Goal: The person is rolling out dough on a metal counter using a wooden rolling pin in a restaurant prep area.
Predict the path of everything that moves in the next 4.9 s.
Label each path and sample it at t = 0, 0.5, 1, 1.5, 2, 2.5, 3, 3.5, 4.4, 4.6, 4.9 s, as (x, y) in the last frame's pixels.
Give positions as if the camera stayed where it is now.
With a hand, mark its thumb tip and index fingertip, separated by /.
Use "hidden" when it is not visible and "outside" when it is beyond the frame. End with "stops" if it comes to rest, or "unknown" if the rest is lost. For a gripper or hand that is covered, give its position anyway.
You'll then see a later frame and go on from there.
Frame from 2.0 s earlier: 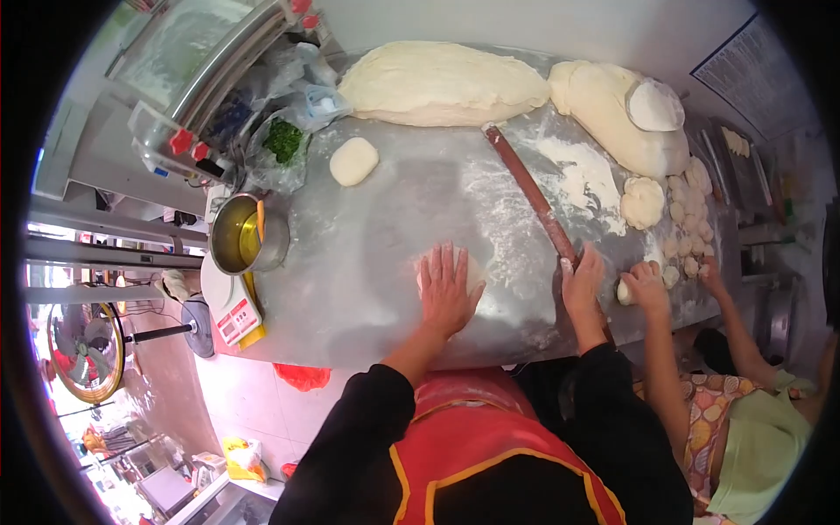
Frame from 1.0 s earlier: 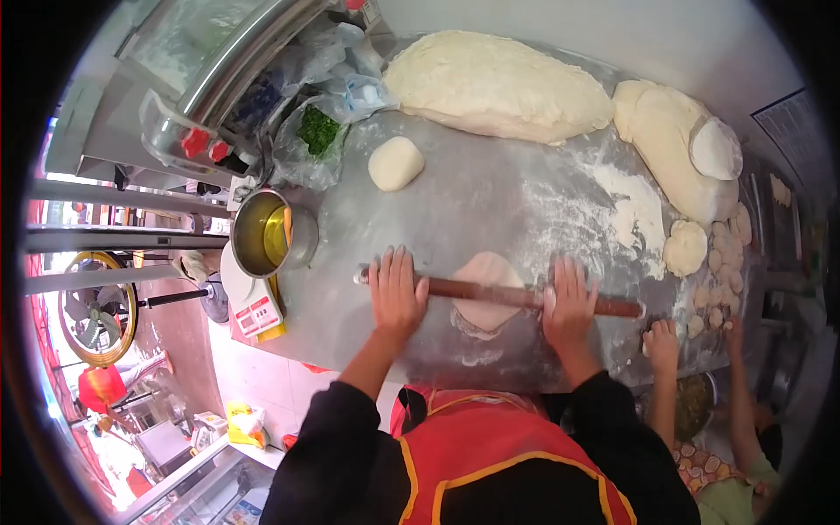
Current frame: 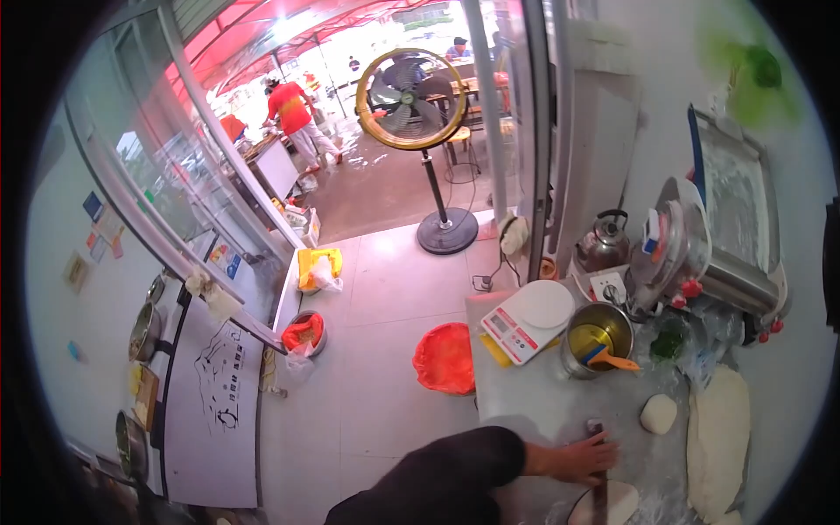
wooden rolling pin: (600, 499) (559, 519) (555, 520) (604, 498) (603, 490) (578, 499) (555, 510) (622, 491) (594, 507) (555, 514) (559, 516)
round piece of dough: (606, 507) (582, 503) (571, 507) (590, 497) (593, 488) (600, 496) (579, 494) (596, 503) (594, 503) (585, 497) (593, 505)
left hand: (598, 478)/(617, 459) (554, 508)/(557, 506) (532, 481)/(553, 468) (612, 447)/(632, 416) (610, 438)/(624, 407) (556, 476)/(570, 469) (521, 484)/(532, 479) (638, 430)/(660, 404) (583, 462)/(605, 434) (537, 469)/(555, 453) (544, 486)/(550, 485)
right hand: outside (578, 488)/(587, 481) outside (641, 519)/(667, 513) (639, 512)/(663, 505) (630, 495)/(639, 487) (592, 506)/(601, 508) (666, 498)/(692, 490) outside outside (617, 510)/(630, 507)

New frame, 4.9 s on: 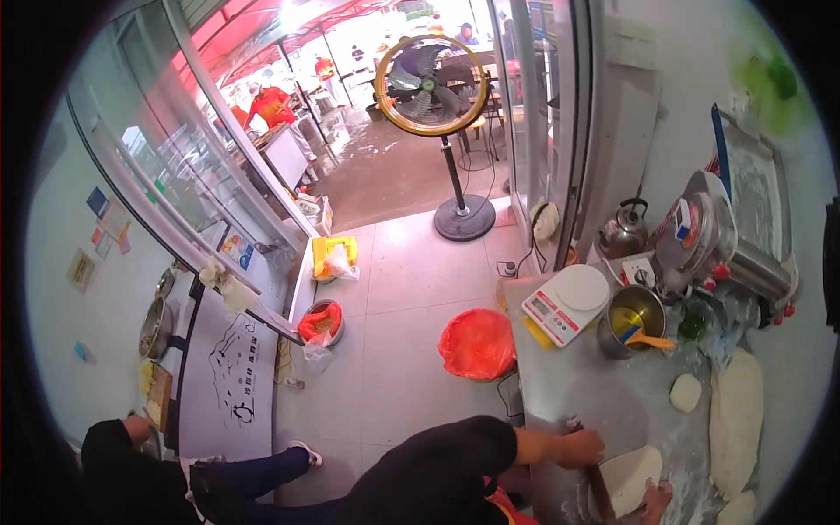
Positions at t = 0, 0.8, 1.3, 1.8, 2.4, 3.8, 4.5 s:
wooden rolling pin: (600, 492) outside (585, 513) (648, 492) (578, 508) (589, 499) (605, 490)
round piece of dough: (627, 482) (691, 524) (604, 499) (623, 494) (616, 495) (614, 484) (625, 479)
left hand: (584, 464)/(590, 463) (538, 493)/(552, 489) (564, 463)/(583, 459) (678, 432)/(699, 406) (580, 460)/(606, 435) (556, 463)/(574, 451) (583, 451)/(607, 423)
right hand: (649, 485)/(660, 483) outside/(666, 524) outside (668, 521)/(688, 520) outside (621, 521)/(630, 523) outside

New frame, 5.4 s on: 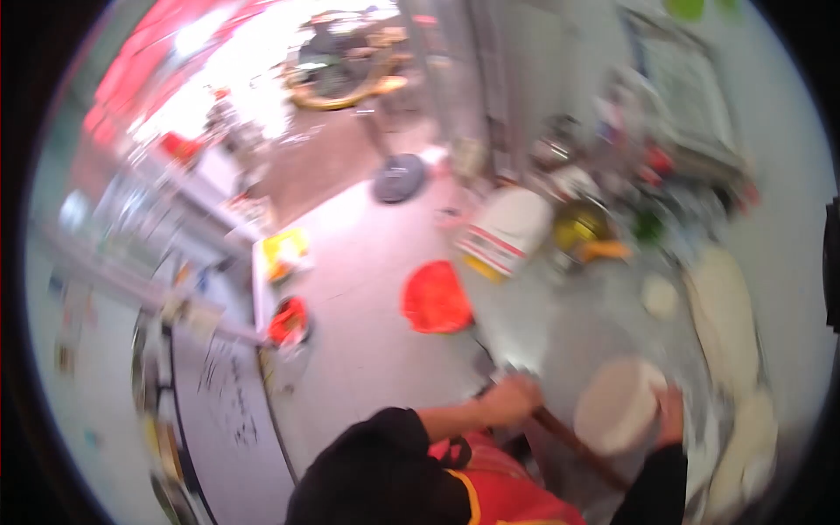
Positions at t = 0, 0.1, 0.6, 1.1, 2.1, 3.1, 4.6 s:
wooden rolling pin: (577, 446) (555, 446) (544, 428) (567, 439) (538, 402) (548, 441) (607, 435)
round piece of dough: (618, 406) (610, 402) (594, 369) (610, 403) (597, 388) (598, 391) (592, 373)
left hand: (503, 412)/(505, 405) (516, 419)/(517, 413) (518, 414)/(523, 405) (489, 439)/(491, 429) (450, 411)/(438, 400) (470, 439)/(458, 427) (659, 421)/(677, 393)
right hand: (623, 390)/(628, 377) (639, 383)/(640, 379) (597, 332)/(605, 324) (638, 430)/(651, 420) (596, 382)/(611, 358) (600, 451)/(624, 429) (558, 516)/(584, 509)

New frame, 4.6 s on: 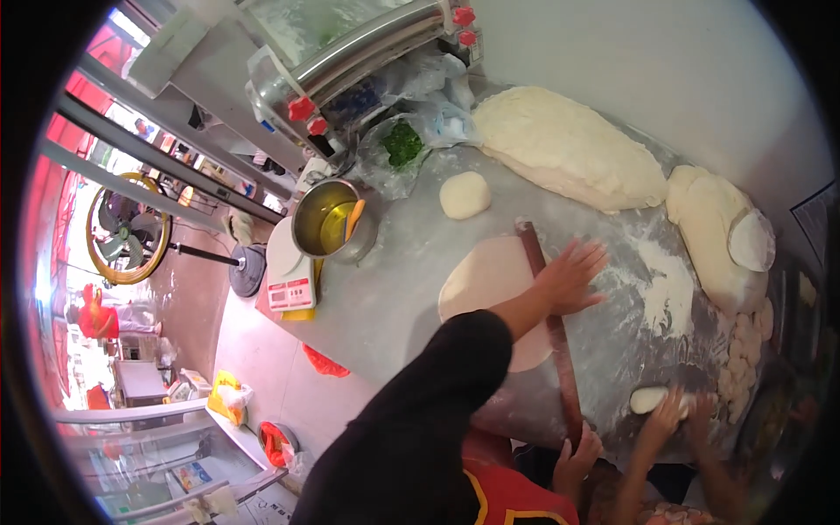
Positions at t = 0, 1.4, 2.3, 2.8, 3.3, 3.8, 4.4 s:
wooden rolling pin: (558, 341) (594, 322) (600, 360) (600, 360) (600, 360) (600, 360) (595, 307)
round piece of dough: (496, 295) (507, 302) (501, 522) outside outside hidden hidden
left hand: (598, 298)/(598, 255) (483, 270)/(463, 242) (507, 487)/(498, 502) outside outside (461, 469)/(468, 460) (546, 372)/(549, 347)
right hand: (570, 442)/(590, 423) (578, 431)/(596, 420) outside outside outside (497, 492)/(516, 483) (571, 359)/(604, 335)

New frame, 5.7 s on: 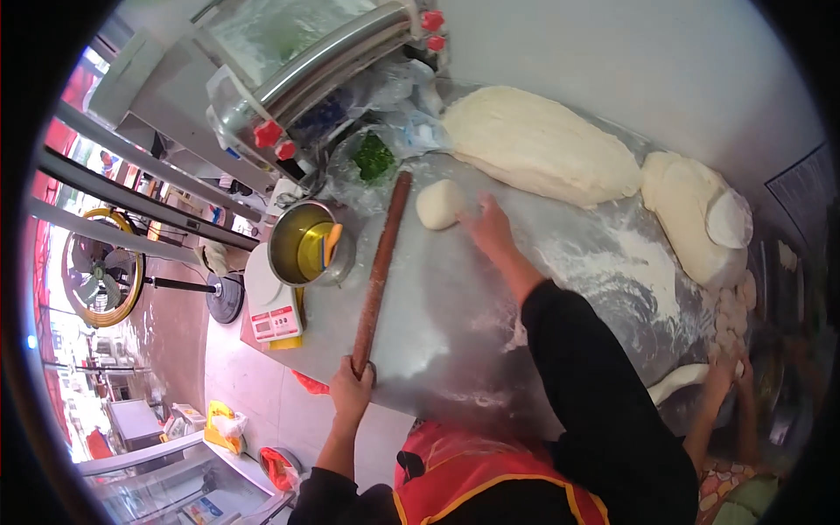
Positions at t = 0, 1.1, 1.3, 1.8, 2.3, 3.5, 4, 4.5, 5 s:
wooden rolling pin: (381, 269) (377, 282) (377, 282) (378, 284) (466, 356) (502, 292) (485, 313) (478, 348) (506, 283)
round piece of dough: (441, 205) (518, 331) (524, 333) (511, 323) (492, 322) (496, 299) (516, 290) (494, 301) (500, 297)
left hand: (367, 366)/(353, 363) (493, 336)/(490, 306) (526, 333)/(528, 303) (394, 332)/(373, 306) (415, 371)/(413, 352) (439, 273)/(424, 241) (450, 315)/(452, 306) (437, 355)/(440, 345) (461, 236)/(447, 202)
right hand: (459, 220)/(480, 196) (513, 334)/(535, 303) (521, 335)/(536, 305) (504, 334)/(521, 301) (555, 333)/(552, 302) (579, 286)/(595, 260) (519, 273)/(518, 253) (512, 293)/(520, 284) (583, 259)/(597, 235)

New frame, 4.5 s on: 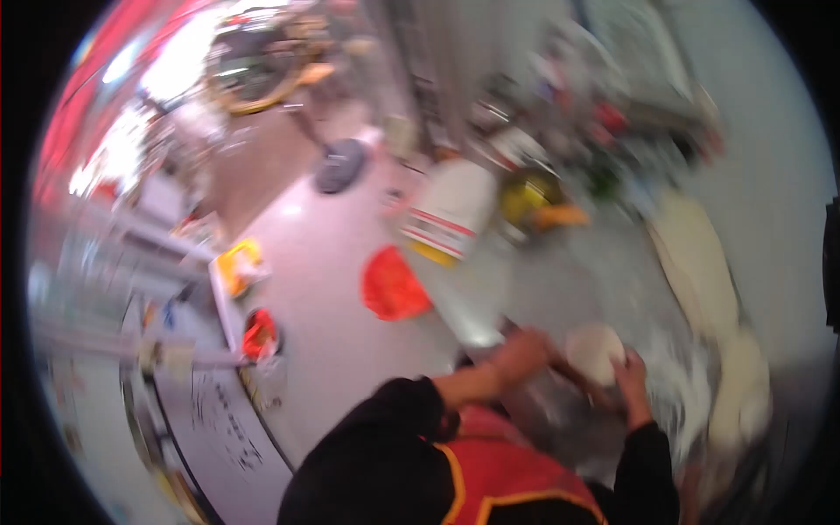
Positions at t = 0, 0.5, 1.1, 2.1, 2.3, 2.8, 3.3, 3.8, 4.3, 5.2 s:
wooden rolling pin: (577, 378) (621, 348) (624, 340) (559, 417) (543, 427) (541, 427) (597, 379) (633, 339) (634, 339) (576, 392)
round piece of dough: (595, 354) (610, 355) (612, 344) (701, 358) (631, 389) (607, 369) (602, 369) (623, 346) (622, 348) (576, 343)
left hand: (541, 362)/(548, 356) (619, 293)/(628, 263) (614, 289)/(619, 256) (496, 388)/(510, 379) (483, 398)/(495, 391) (481, 395)/(497, 386) (561, 332)/(578, 305) (623, 284)/(636, 251) (613, 285)/(621, 254) (524, 377)/(538, 367)
right hand: (611, 358)/(619, 357) (667, 371)/(686, 363) (657, 368)/(679, 358) (684, 376)/(694, 371) (607, 395)/(617, 387) (581, 368)/(608, 348) (613, 427)/(638, 417) (668, 372)/(690, 364) (662, 374)/(684, 366) (599, 334)/(610, 335)

